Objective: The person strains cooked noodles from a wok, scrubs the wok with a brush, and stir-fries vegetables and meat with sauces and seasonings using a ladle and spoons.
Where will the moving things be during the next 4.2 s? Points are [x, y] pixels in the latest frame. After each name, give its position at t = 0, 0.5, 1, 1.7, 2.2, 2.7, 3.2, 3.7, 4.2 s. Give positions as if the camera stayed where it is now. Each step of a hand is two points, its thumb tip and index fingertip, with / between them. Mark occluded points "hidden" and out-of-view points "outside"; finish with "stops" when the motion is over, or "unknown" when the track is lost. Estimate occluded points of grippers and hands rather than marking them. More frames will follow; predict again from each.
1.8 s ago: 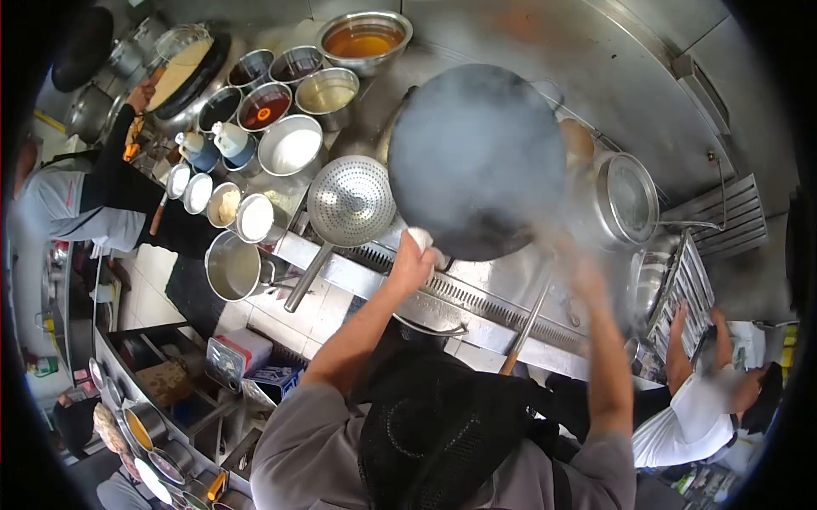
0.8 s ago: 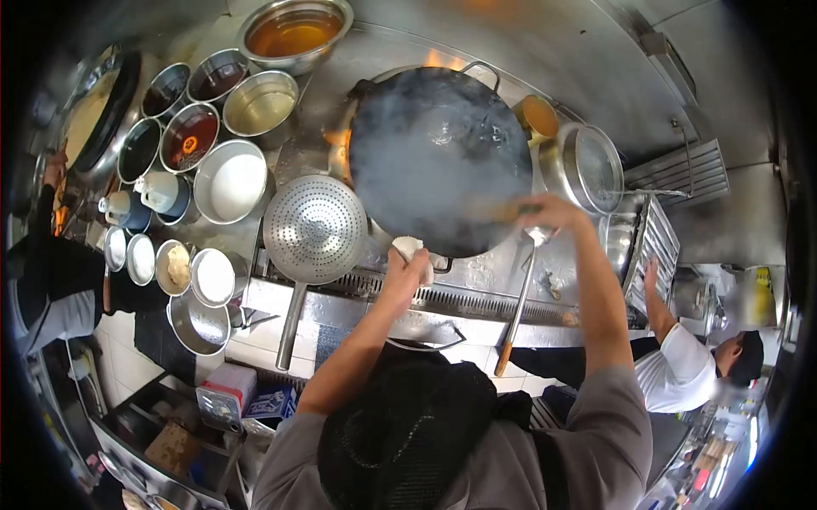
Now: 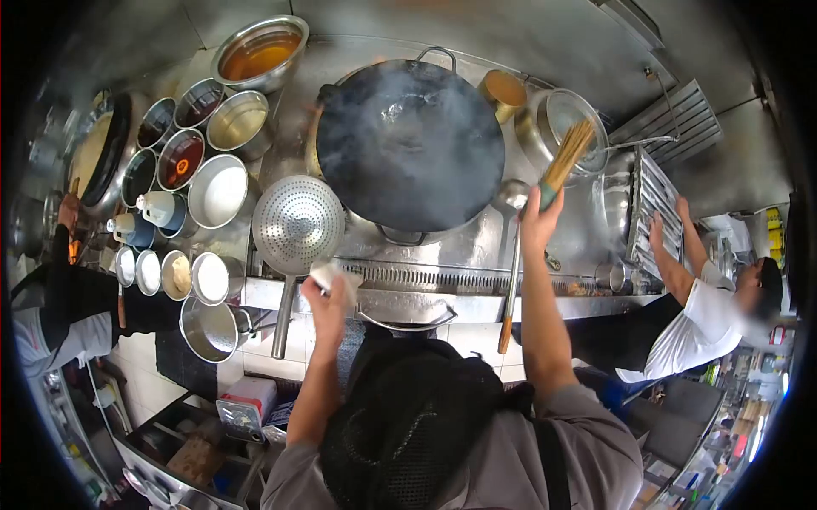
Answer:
bamboo wok brush: [563, 163] [506, 81] [496, 107] hidden hidden [479, 295] stops
white cloth: [333, 277] [322, 296] [320, 305] stops
long steel ladle with wooden grip: [513, 265] [513, 265] [513, 265] hidden hidden [573, 126] [243, 89] [209, 79] [226, 71]
left hand: [337, 275]/[321, 270] [330, 304]/[302, 289] [386, 280]/[367, 249] [336, 360]/[303, 356] [383, 448]/[364, 457] [356, 408]/[338, 404] [296, 393]/[295, 393] [280, 373]/[282, 371] [274, 385]/[271, 385]
right hand: [534, 187]/[553, 182] [480, 119]/[515, 103] [500, 143]/[522, 122] [518, 254]/[528, 243] [511, 222]/[517, 204] [539, 209]/[558, 163] [270, 101]/[277, 101] [245, 74]/[250, 82] [281, 57]/[279, 67]

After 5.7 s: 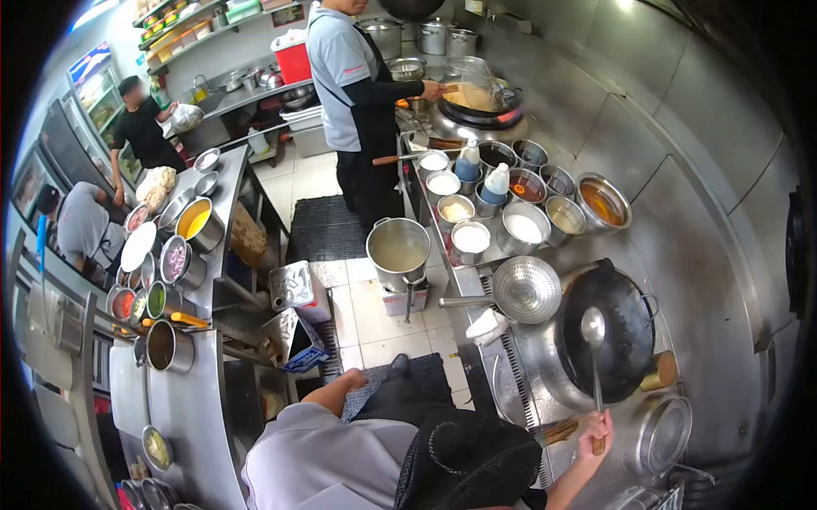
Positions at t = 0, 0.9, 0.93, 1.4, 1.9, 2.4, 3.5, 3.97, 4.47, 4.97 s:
long steel ladle with wooden grip: [596, 376] [598, 370] [599, 373] [591, 384] [585, 376] hidden hidden hidden [596, 386] [622, 399]
handful of chopped red onion: hidden hidden hidden hidden hidden hidden hidden [165, 252] [418, 266] [602, 341]
left hand: [367, 381]/[362, 382] [379, 297]/[376, 296] [378, 299]/[376, 298] [337, 335]/[331, 335] [253, 322]/[244, 313] [180, 255]/[167, 253] [162, 251]/[158, 254] [146, 234]/[158, 239] [418, 248]/[422, 259] [605, 313]/[598, 310]
right hand: [603, 408]/[599, 409] [566, 392]/[585, 385] [565, 398]/[585, 390] [556, 417]/[581, 400] [559, 403]/[582, 381] [511, 367]/[536, 342] [480, 316]/[501, 290] [519, 370]/[547, 349] [565, 425]/[583, 413] [594, 436]/[609, 426]

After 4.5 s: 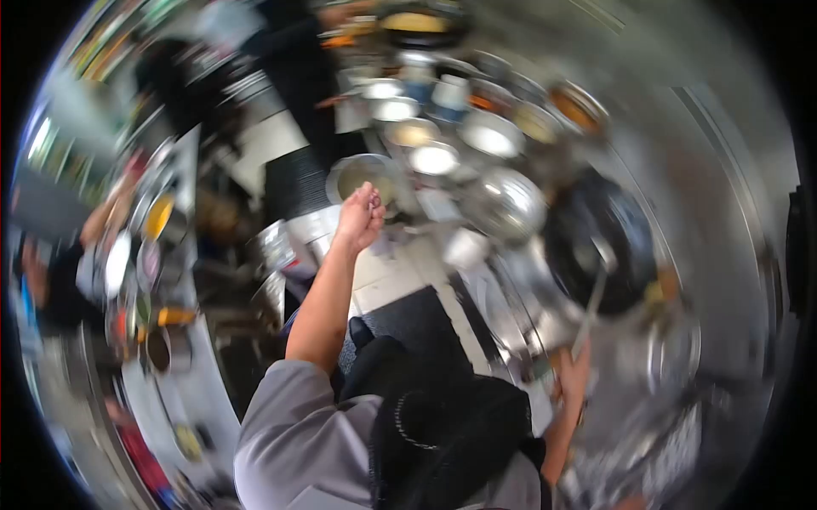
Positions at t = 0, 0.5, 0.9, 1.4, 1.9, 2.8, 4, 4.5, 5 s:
long steel ladle with wooden grip: [592, 303] [624, 317] [594, 316] [602, 311] [606, 318] [600, 311] [640, 326] [607, 248] [525, 105]
small steel bowl: [188, 441] [188, 441] [188, 441] [188, 441] [191, 442] [377, 286] [637, 225] [286, 269] hidden
handful of chopped red onion: [373, 199] [594, 254] [594, 254] [594, 254] [594, 254] [594, 254] hidden hidden hidden
chopped pale vegetables and mushrooms: [188, 441] [188, 441] [188, 441] [188, 441] [191, 442] [375, 286] [608, 259] [598, 245] [598, 245]
left hand: [367, 180]/[373, 190] [592, 222]/[583, 220] [456, 246]/[447, 246] [235, 393]/[233, 387] [215, 449]/[211, 457] [367, 323]/[364, 304] [611, 217]/[620, 213] [288, 282]/[286, 285] [224, 383]/[227, 396]
right hand: [565, 350]/[583, 334] [599, 360]/[614, 347] [586, 361]/[597, 341] [597, 339]/[607, 319] [613, 360]/[619, 339] [583, 343]/[589, 332] [630, 395]/[643, 373] [595, 300]/[608, 282] [522, 121]/[530, 114]

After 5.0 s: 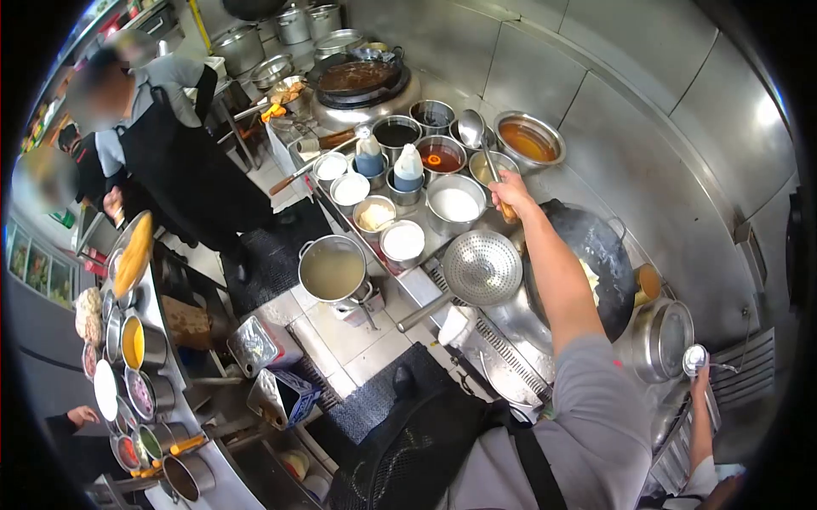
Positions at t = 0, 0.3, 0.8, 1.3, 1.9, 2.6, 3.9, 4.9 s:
long steel ladle with wooden grip: [489, 163] [479, 155] [507, 157] [613, 308] [642, 360] [609, 325] [528, 330] [348, 306]
chopped pale vegetables and mushrooms: [588, 280] [588, 280] [588, 280] [588, 280] [596, 302] [576, 275] [572, 295] [572, 295]
left hand: [260, 500]/[265, 508] [253, 470]/[255, 485] [255, 383]/[247, 389] [455, 354]/[460, 345] [562, 343]/[564, 336] [562, 341]/[563, 335] [475, 403]/[482, 388] [276, 423]/[273, 415]
right hand: [490, 182]/[495, 170] [479, 170]/[481, 171] [509, 175]/[509, 176] [609, 335]/[615, 318] [658, 416]/[657, 389] [592, 353]/[606, 342] [526, 404]/[536, 380] [362, 332]/[364, 311]

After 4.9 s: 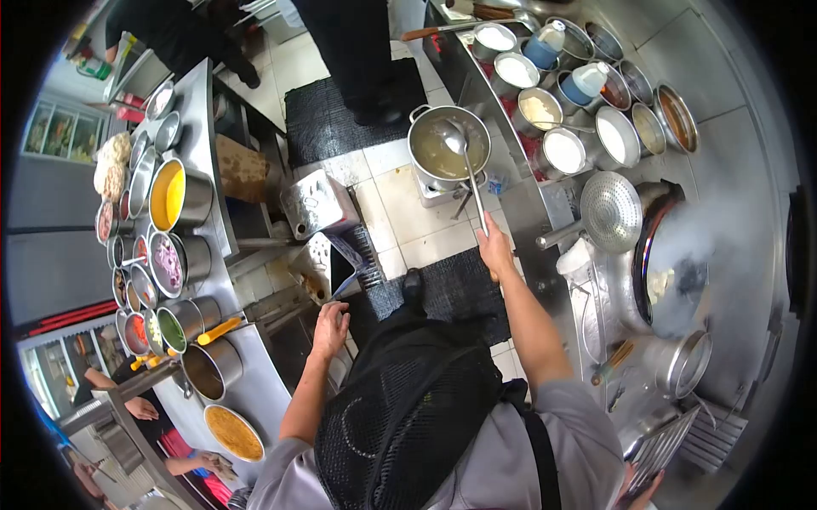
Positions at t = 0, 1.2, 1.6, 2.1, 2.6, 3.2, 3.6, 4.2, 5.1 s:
long steel ladle with wooden grip: [474, 194] [635, 329] [685, 361] [669, 374] [601, 281] [466, 193] [472, 194] [496, 203] [676, 347]
left hand: [345, 312]/[344, 302] [454, 333]/[454, 324] [625, 346]/[641, 336] [629, 332]/[655, 319] [519, 338]/[527, 325] [342, 337]/[338, 327] [344, 309]/[341, 299] [361, 312]/[357, 299] [569, 331]/[576, 318]
right hand: [481, 228]/[489, 206] [643, 363]/[631, 337] [678, 389]/[678, 366] [644, 415]/[661, 402] [589, 357]/[604, 337] [469, 223]/[477, 204] [475, 221]/[475, 212] [499, 241]/[502, 221] [657, 379]/[665, 362]

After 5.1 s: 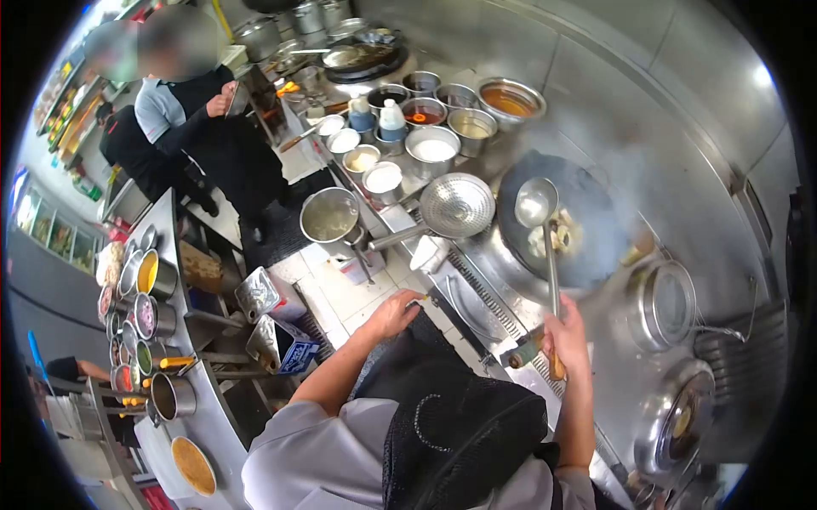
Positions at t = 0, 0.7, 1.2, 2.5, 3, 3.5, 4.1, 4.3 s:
long steel ladle with wooden grip: [551, 268] [541, 200] [406, 92] [404, 91] [406, 95] [473, 122] [569, 295] [569, 288]
plastic bottle of dark sauce: [391, 121] [391, 121] [392, 121] [351, 106] [347, 107] [378, 120] [505, 204] [511, 208]
left hand: [416, 306]/[420, 294] [355, 161]/[342, 143] [403, 129]/[374, 107] [365, 106]/[342, 96] [360, 108]/[341, 95] [385, 116]/[388, 99] [522, 217]/[522, 211] [525, 223]/[525, 215]
right hand: [547, 313]/[556, 293] [534, 268]/[550, 247] [412, 105]/[422, 102] [409, 107]/[418, 102] [408, 109]/[417, 106] [487, 158]/[488, 149] [557, 354]/[572, 330] [554, 353]/[568, 330]

